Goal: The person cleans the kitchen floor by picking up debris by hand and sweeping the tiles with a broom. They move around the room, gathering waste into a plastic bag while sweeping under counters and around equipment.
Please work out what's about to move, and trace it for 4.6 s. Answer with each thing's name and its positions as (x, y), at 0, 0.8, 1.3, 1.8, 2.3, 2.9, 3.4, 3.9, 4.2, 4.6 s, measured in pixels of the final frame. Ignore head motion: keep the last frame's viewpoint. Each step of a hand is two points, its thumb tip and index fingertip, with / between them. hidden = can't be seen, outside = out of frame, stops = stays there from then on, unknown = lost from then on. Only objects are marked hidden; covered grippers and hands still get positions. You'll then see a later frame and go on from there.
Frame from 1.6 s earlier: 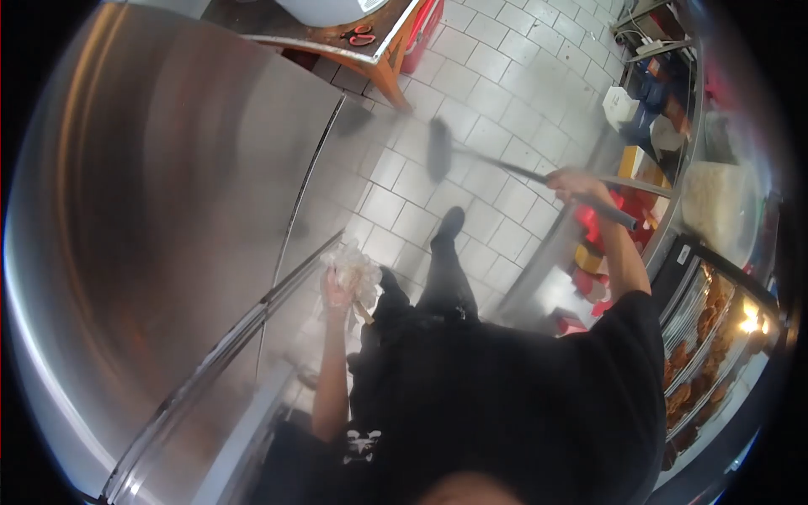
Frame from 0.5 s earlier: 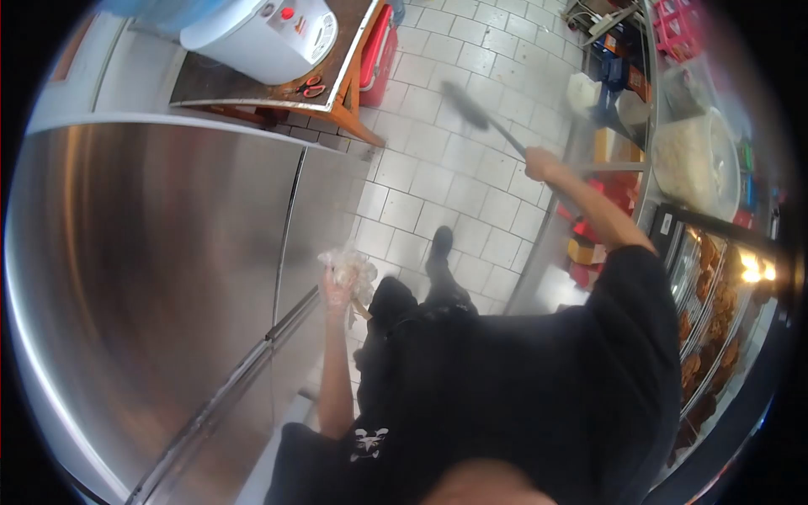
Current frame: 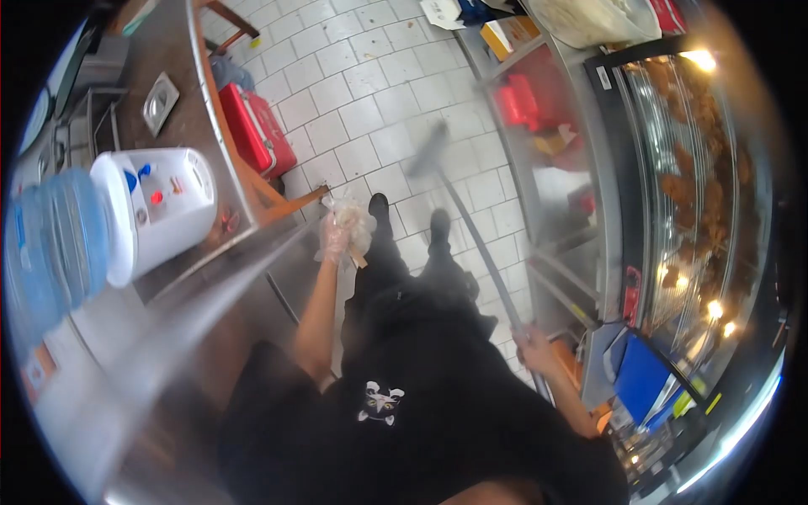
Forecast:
broom with grey handle and black bristles: (470, 227) (408, 91) (495, 288) (516, 338) (488, 138) (471, 147) (475, 367) (427, 329) (449, 332) (487, 335)
crumpled clear plastic bag of waste: (351, 227) (316, 217) (345, 211) (359, 205) (328, 152) (366, 117) (496, 261) (513, 286) (509, 290) (500, 300)
left hand: (355, 217)/(343, 210) (325, 207)/(320, 197) (360, 201)/(352, 192) (380, 194)/(375, 188) (341, 132)/(340, 128) (381, 114)/(385, 109) (494, 275)/(502, 267) (504, 288)/(514, 291) unknown
right hand: (514, 336)/(513, 334) (423, 118)/(427, 124) (490, 362)/(487, 362) (491, 343)/(490, 346) (467, 157)/(469, 163) (458, 210)/(452, 212) (425, 362)/(421, 359) (400, 295)/(394, 296) unknown

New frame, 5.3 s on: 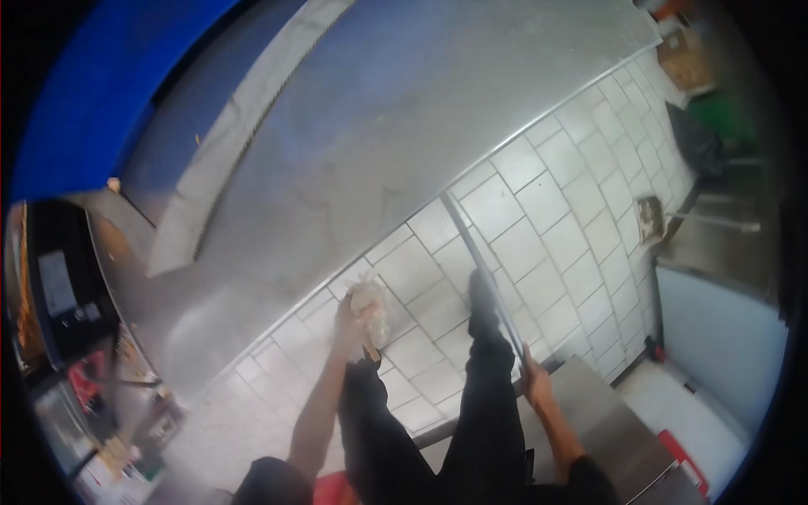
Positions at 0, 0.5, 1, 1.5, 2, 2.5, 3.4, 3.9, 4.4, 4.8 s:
broom with grey handle and black bristles: (480, 263) (411, 110) (356, 89) (311, 41) (285, 36) (334, 67) (486, 236) (509, 469) (513, 439) (417, 311)
crumpled clear plastic bag of waste: (369, 312) (380, 283) (357, 330) (368, 373) (367, 373) (359, 376) (363, 412) outside outside (359, 435)
left hand: (374, 305)/(370, 292) (389, 283)/(371, 265) (368, 329)/(346, 312) (382, 373)/(351, 358) (365, 373)/(350, 360) (362, 375)/(340, 368) (370, 407)/(345, 392) outside outside (361, 444)/(366, 417)
right hand: (524, 369)/(529, 346) (487, 177)/(485, 152) (453, 162)/(446, 142) (362, 77)/(368, 71) (346, 54)/(348, 52) (412, 113)/(407, 104) (546, 303)/(547, 279) outside/(596, 503) outside (433, 433)/(438, 426)

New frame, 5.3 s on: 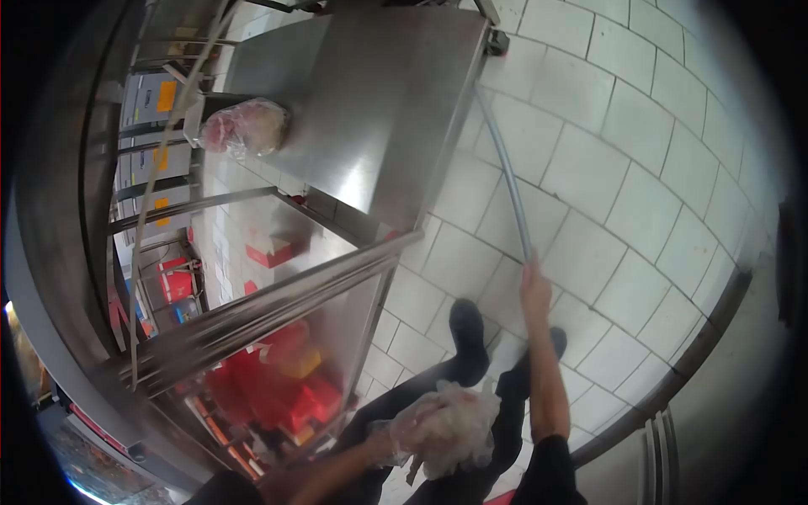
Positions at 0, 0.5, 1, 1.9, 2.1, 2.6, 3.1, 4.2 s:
broom with grey handle and black bristles: (502, 158) (494, 283) (484, 208) (486, 249) (486, 273) (496, 180) (537, 305) (553, 246)
crumpled clear plastic bag of waste: (452, 429) (458, 435) (457, 413) (454, 417) (457, 432) (461, 436) (462, 443) (491, 311)
left hand: (452, 405)/(477, 401) (461, 449)/(487, 430) (466, 396)/(481, 389) (464, 423)/(478, 394) (465, 437)/(482, 410) (473, 448)/(486, 437) (471, 440)/(495, 423) (506, 314)/(510, 289)
right hand: (529, 270)/(536, 253) (565, 446)/(570, 430) (531, 295)/(532, 274) (549, 405)/(555, 385) (557, 455)/(564, 439) (518, 292)/(525, 270) outside (596, 451)/(605, 433)

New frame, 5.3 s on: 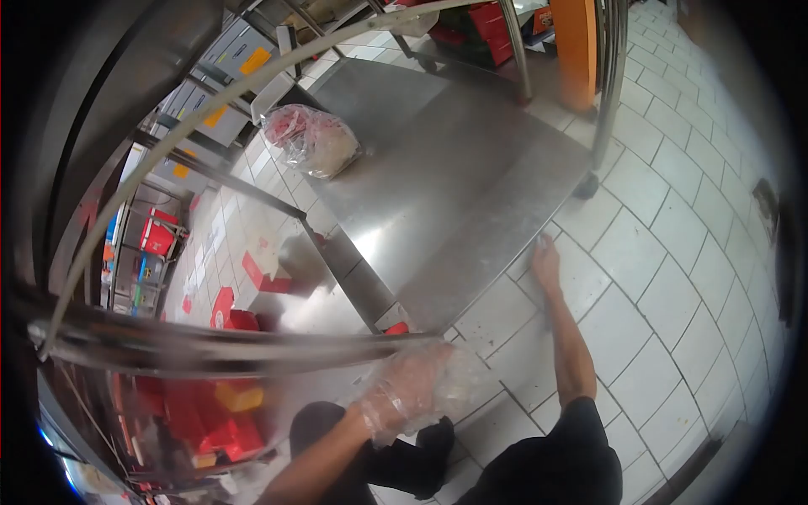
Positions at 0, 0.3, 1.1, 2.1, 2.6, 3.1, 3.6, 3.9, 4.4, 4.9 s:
broom with grey handle and black bristles: (540, 237) (541, 248) (541, 287) (559, 307) (549, 275) (671, 397) (593, 306) (512, 277) (578, 301) (641, 349)
crumpled clear plastic bag of waste: (444, 379) (459, 378) (529, 397) (528, 417) (499, 415) (518, 397) (483, 426) (505, 450) (499, 417) (494, 410)
left hand: (444, 393)/(451, 349) (458, 387)/(459, 343) (539, 418)/(544, 357) (512, 427)/(540, 381) (496, 424)/(520, 390) (505, 383)/(526, 355) (481, 429)/(502, 395) (493, 445)/(511, 421) (505, 442)/(523, 396) (521, 437)/(525, 401)
right hand: (540, 242)/(543, 233) (524, 212)/(524, 204) (569, 343)/(569, 319) (591, 367)/(603, 374) (574, 298)/(572, 282) unknown

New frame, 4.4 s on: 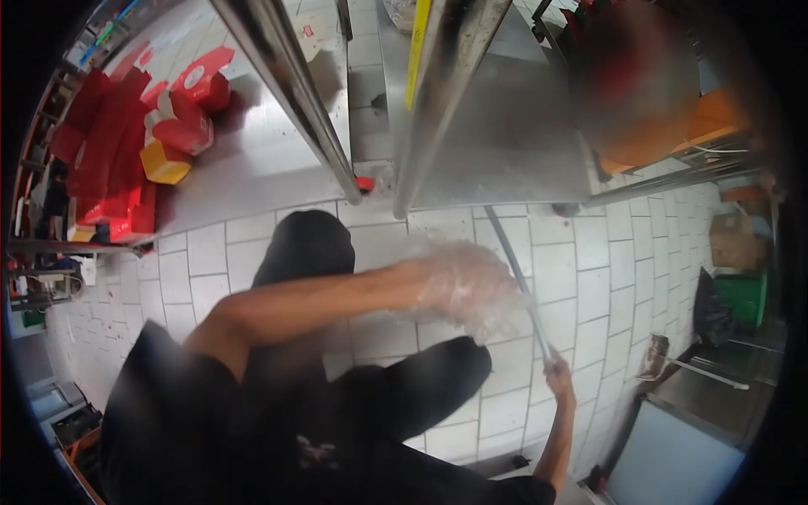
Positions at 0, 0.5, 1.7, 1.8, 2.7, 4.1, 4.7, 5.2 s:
broom with grey handle and black bristles: (515, 268) (557, 325) (589, 386) (593, 384) (565, 393) hidden (571, 410) outside
crumpled clear plastic bag of waste: (486, 297) (484, 289) (445, 268) (435, 276) (431, 284) hidden (366, 304) (137, 389)
left hand: (483, 319)/(510, 291) (498, 320)/(509, 295) (454, 268)/(456, 251) (443, 277)/(445, 260) (443, 282)/(439, 272) unknown
right hand: (546, 358)/(549, 346) (597, 450)/(596, 455) outside outside outside unknown

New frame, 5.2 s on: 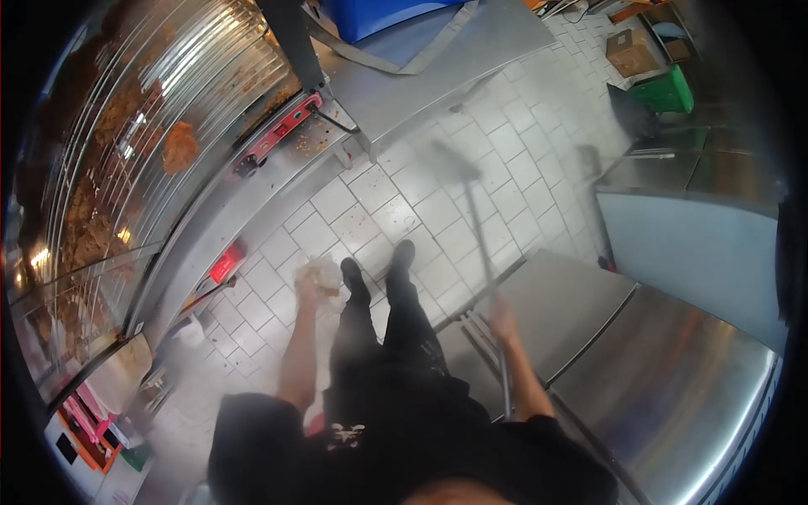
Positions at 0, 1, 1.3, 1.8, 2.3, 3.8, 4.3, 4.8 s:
broom with grey handle and black bristles: (481, 240) (524, 255) (553, 243) (415, 289) (298, 379) (433, 334) (490, 234) (332, 330)
crumpled clear plastic bag of waste: (321, 280) (312, 372) (310, 389) (299, 414) (301, 417) (326, 419) (361, 432) (388, 437)
left hand: (316, 269)/(313, 265) (305, 363)/(306, 355) (299, 382)/(298, 374) (286, 405)/(288, 401) (288, 408)/(289, 403) (313, 412)/(314, 406) (348, 423)/(343, 417) (383, 430)/(380, 426)
right hand: (494, 299)/(497, 288) (541, 308)/(537, 300) (542, 262)/(544, 264) (406, 324)/(409, 326) (318, 381)/(323, 385) (473, 366)/(469, 353) (483, 263)/(486, 265) (350, 336)/(357, 338)

